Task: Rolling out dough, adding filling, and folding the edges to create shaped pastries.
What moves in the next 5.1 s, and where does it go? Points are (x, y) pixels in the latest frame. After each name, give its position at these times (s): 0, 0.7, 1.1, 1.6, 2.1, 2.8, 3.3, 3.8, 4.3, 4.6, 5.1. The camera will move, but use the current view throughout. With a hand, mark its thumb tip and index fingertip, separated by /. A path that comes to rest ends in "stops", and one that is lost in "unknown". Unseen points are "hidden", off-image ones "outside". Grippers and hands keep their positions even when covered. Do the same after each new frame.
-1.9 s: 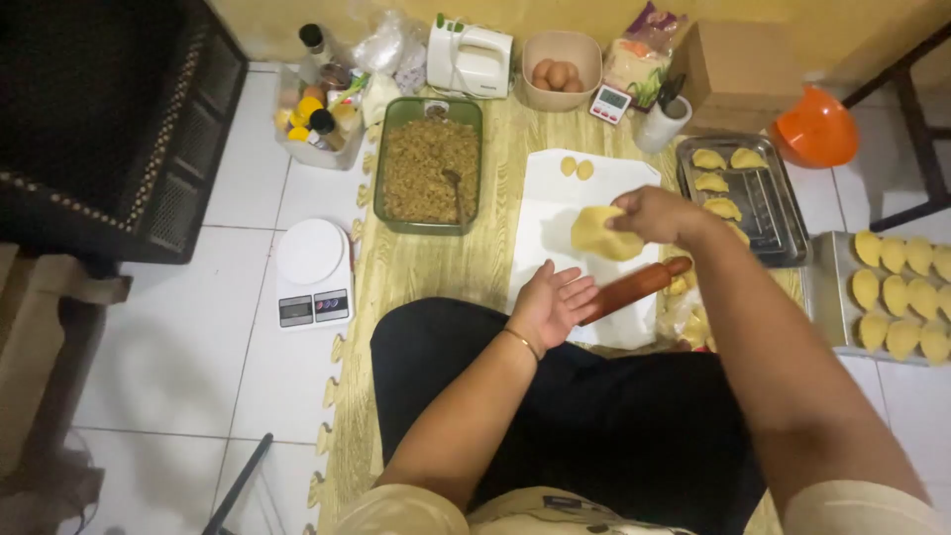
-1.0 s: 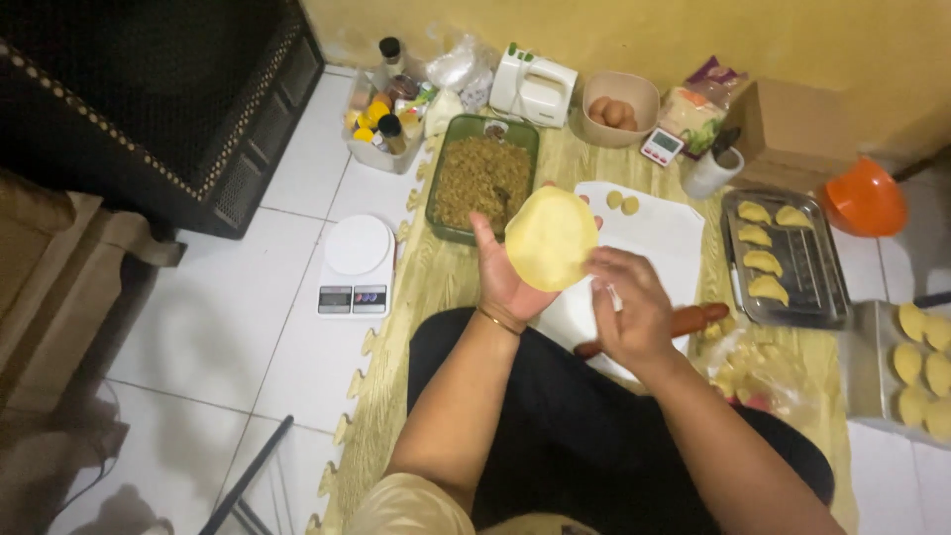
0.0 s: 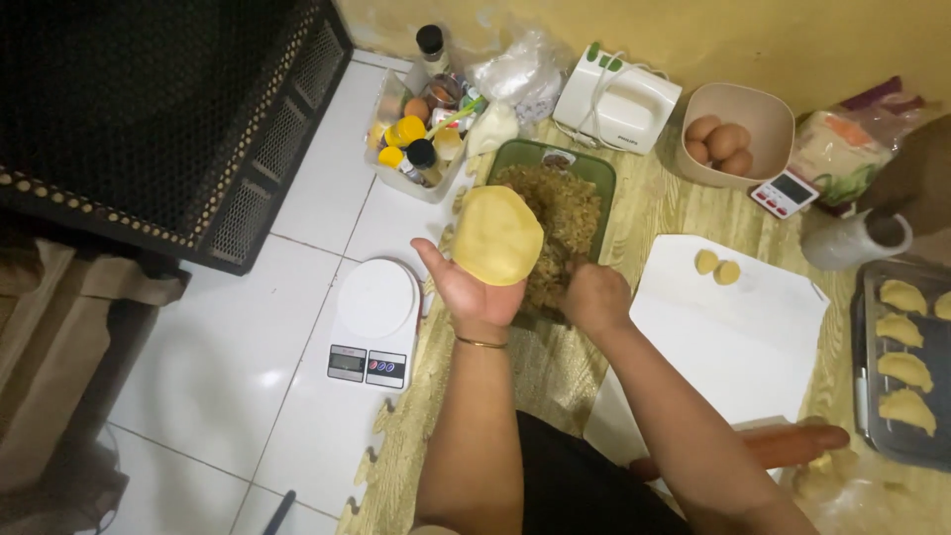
round yellow dough wrapper: (496, 235) (505, 236) (507, 234) (506, 233) (496, 235) (524, 238) (528, 236) (529, 237) (526, 236) (547, 240) (663, 327)
metal spoon: (574, 267) (596, 213) (586, 223) (581, 241) (586, 233) (594, 221) (571, 236) (552, 250) (609, 216) (589, 237) (561, 266)
left hand: (421, 242)/(483, 199) (424, 236)/(493, 194) (426, 236)/(496, 196) (427, 238)/(495, 198) (419, 239)/(483, 196) (448, 236)/(513, 201) (454, 234)/(523, 194) (456, 236)/(514, 195) (450, 234)/(512, 192) (466, 231)/(542, 194) (582, 275)/(679, 269)
right hand: (560, 293)/(576, 287) (612, 245)/(616, 230) (602, 245)/(603, 245) (591, 260)/(596, 263) (609, 253)/(600, 246) (629, 237)/(614, 227) (598, 257)/(592, 247) (585, 288)/(576, 267) (632, 257)/(625, 234) (583, 291)/(584, 271) (726, 381)/(743, 340)

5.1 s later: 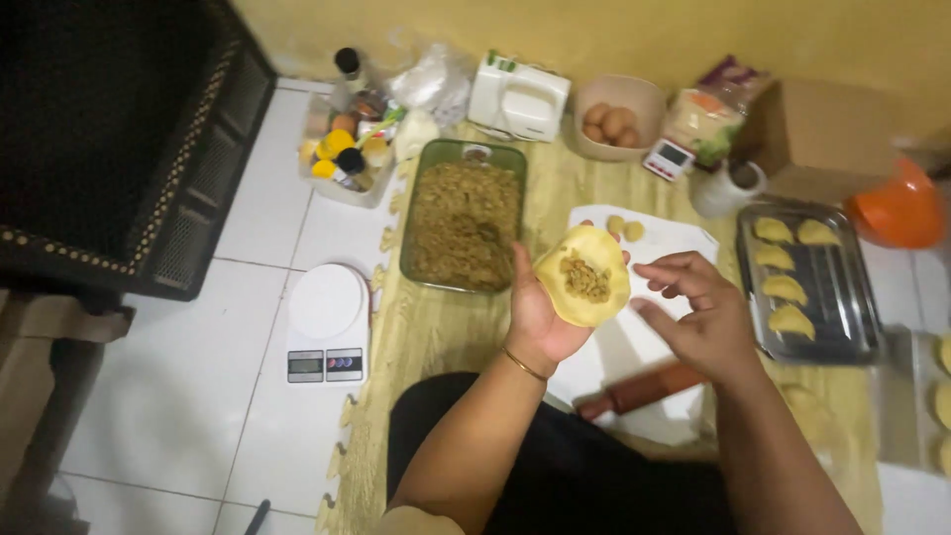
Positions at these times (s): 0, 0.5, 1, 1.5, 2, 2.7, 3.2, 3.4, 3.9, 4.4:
round yellow dough wrapper: (584, 276) (679, 360) (708, 408) (695, 395) (672, 372) (656, 373) stops
left hand: (511, 244)/(588, 225) (611, 304)/(697, 296) (643, 325)/(754, 336) (628, 323)/(745, 339) (609, 316)/(720, 328) (594, 317)/(686, 309) (600, 320)/(693, 314) (598, 319)/(690, 311) stops
right hand: (634, 305)/(640, 268) (722, 402)/(721, 397) (758, 418)/(733, 391) (730, 442)/(711, 404) (697, 440)/(673, 417) (682, 434)/(664, 399) (684, 425)/(681, 408) (687, 418)/(683, 396) (682, 397)/(671, 382) (695, 421)/(667, 391)

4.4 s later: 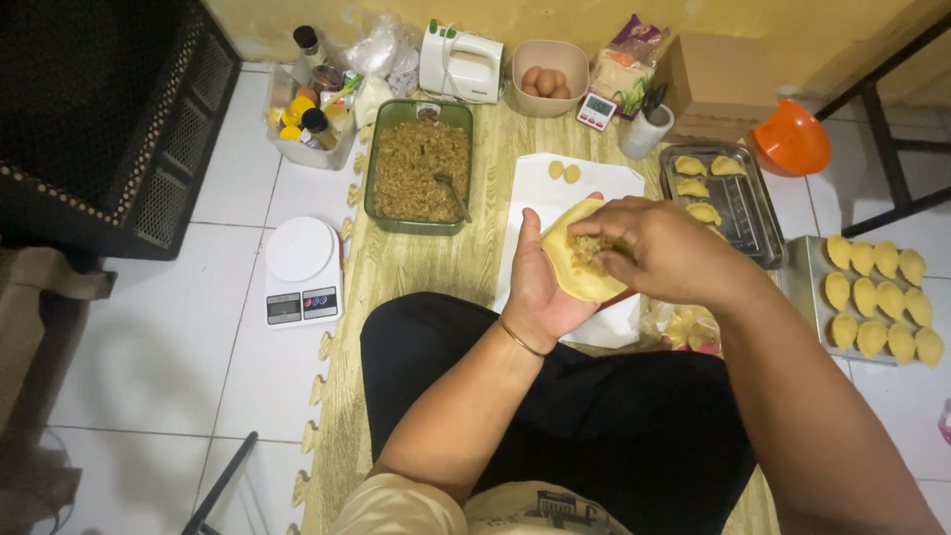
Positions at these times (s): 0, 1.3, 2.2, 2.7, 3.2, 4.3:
left hand: (528, 209)/(602, 197) (529, 210)/(599, 197) (527, 205)/(599, 196) (529, 206)/(601, 198) (530, 207)/(602, 199) (501, 206)/(564, 187)
right hand: (598, 258)/(576, 239) (611, 235)/(598, 219) (615, 246)/(599, 218) (609, 238)/(589, 226) (624, 231)/(603, 219) (612, 218)/(596, 200)

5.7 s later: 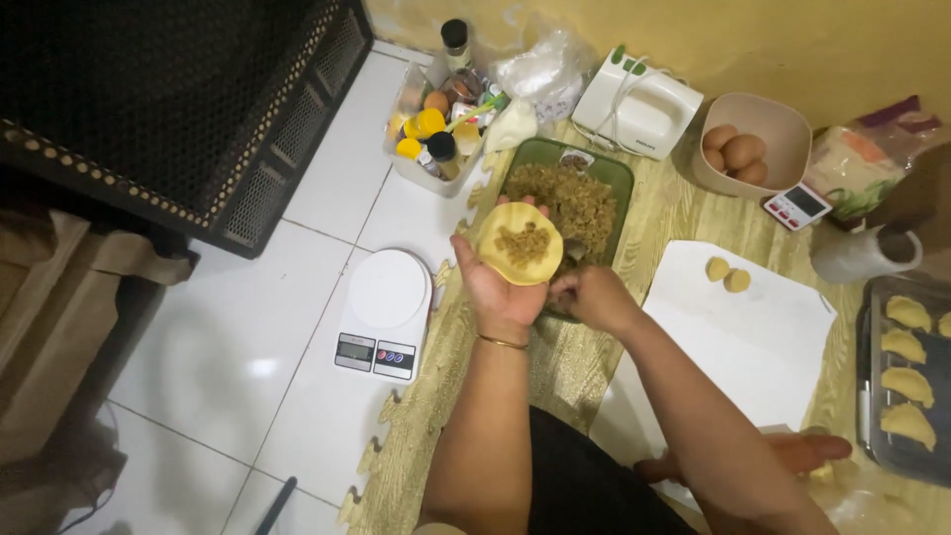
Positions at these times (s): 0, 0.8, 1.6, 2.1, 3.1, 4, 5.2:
round yellow dough wrapper: (520, 244) (518, 242) (524, 243) (521, 244) (545, 245) stops
metal spoon: (571, 263) (594, 256) (596, 237) (601, 243) (627, 228) stops
left hand: (454, 238)/(504, 201) (450, 237)/(501, 200) (456, 236)/(507, 200) (455, 236)/(505, 199) (480, 233)/(532, 201) stops
right hand: (560, 300)/(550, 298) (594, 262)/(593, 252) (616, 230)/(603, 227) (636, 237)/(625, 233) (666, 220)/(647, 217) (650, 226)/(632, 224) (658, 229)/(640, 226)

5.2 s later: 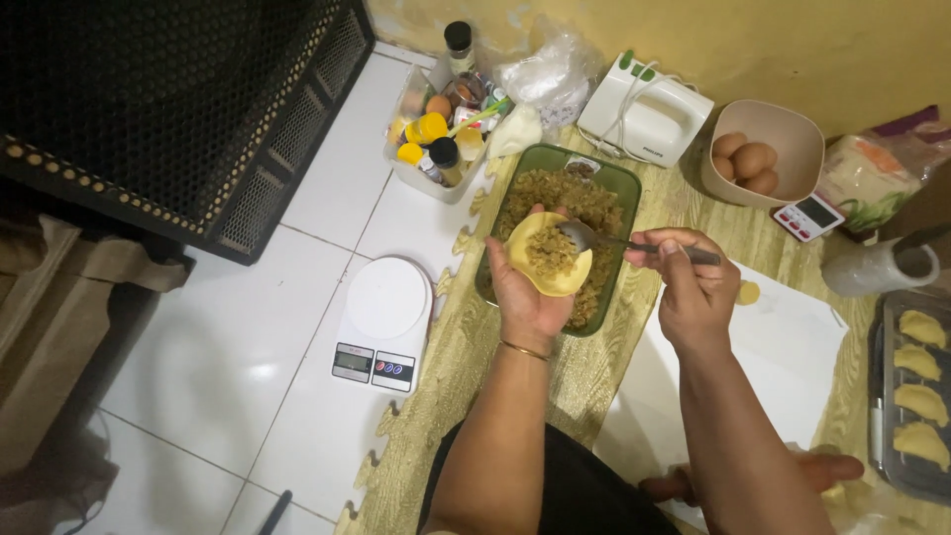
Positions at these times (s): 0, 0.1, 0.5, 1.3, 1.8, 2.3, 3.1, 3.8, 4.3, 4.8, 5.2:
round yellow dough wrapper: (550, 253) (549, 253) (550, 254) (550, 254) (549, 255) (563, 257) (751, 410) outside outside outside outside
metal spoon: (630, 245) (625, 247) (620, 251) (628, 254) (671, 238) (614, 294) stops
left hand: (484, 241)/(537, 210) (484, 240)/(539, 209) (485, 238)/(541, 208) (484, 239)/(540, 209) (481, 241)/(537, 210) (493, 240)/(551, 205) (670, 344)/(768, 328) (785, 499)/(920, 521) outside outside outside
right hand: (667, 241)/(648, 238) (660, 244)/(643, 241) (655, 249)/(638, 247) (666, 253)/(648, 252) (721, 238)/(704, 235) (604, 296)/(611, 279) (819, 470)/(827, 449) outside outside outside outside

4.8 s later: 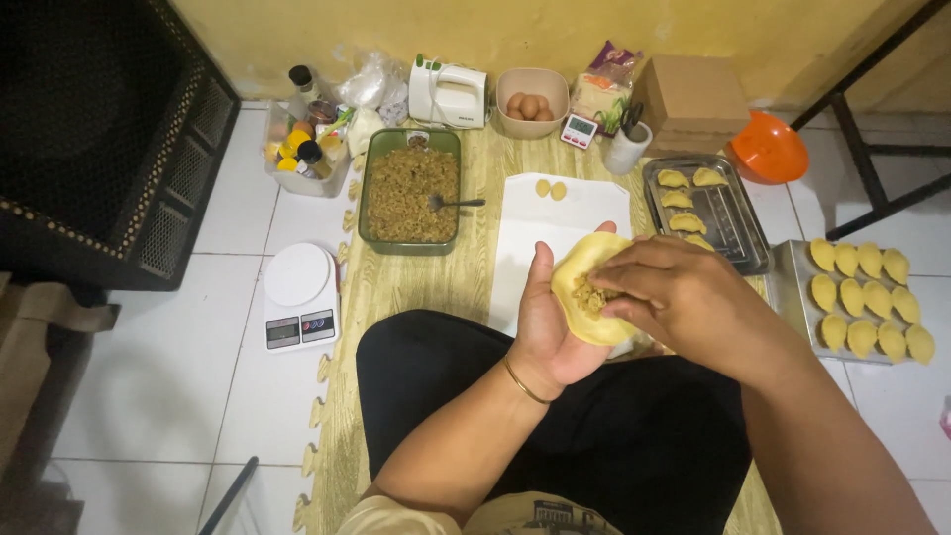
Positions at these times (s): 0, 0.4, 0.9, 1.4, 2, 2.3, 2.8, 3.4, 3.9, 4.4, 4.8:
round yellow dough wrapper: (596, 288) (596, 287) (589, 286) (584, 281) (577, 286) (578, 287) (585, 286) (585, 287) (587, 286) (567, 286) (560, 285)
left hand: (543, 241)/(613, 228) (535, 241)/(605, 227) (531, 245)/(600, 225) (522, 249)/(592, 221) (528, 248)/(599, 225) (528, 249)/(594, 227) (524, 246)/(594, 222) (524, 244)/(594, 223) (523, 247)/(584, 223) (507, 250)/(570, 228) (495, 258)/(565, 234)
right hand: (605, 314)/(593, 280) (639, 281)/(606, 269) (616, 282)/(589, 272) (576, 322)/(579, 293) (568, 306)/(555, 291) (574, 303)/(570, 299) (613, 269)/(584, 262) (600, 295)/(600, 287) (603, 256)/(599, 232) (579, 271)/(569, 263) (582, 269)/(569, 262)

